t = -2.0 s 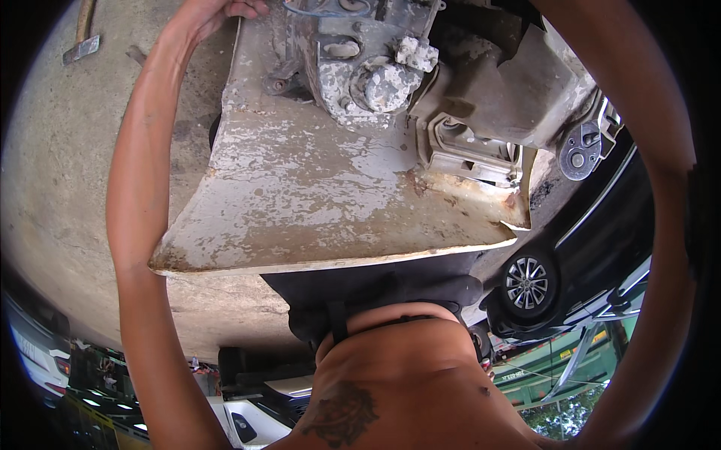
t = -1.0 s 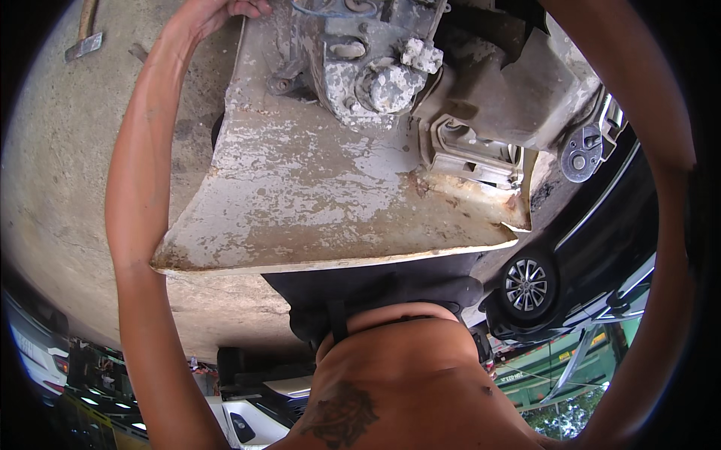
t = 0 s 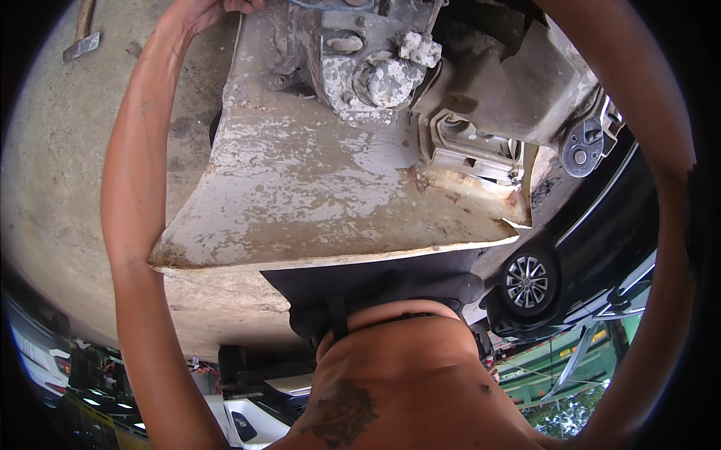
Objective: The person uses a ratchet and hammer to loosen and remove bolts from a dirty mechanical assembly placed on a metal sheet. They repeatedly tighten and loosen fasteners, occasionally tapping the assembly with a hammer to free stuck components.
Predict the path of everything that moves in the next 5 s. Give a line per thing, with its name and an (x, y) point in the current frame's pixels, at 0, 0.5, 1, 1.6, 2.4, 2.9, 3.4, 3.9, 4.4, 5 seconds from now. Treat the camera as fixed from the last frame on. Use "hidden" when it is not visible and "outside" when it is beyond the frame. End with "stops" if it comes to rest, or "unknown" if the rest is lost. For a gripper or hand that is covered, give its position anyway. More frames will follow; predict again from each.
dirty gray metal mechanical assembly: (364, 54) (357, 56) (358, 54) (356, 57) (356, 56) (352, 58) (353, 56) (350, 56) (356, 55) (349, 57)

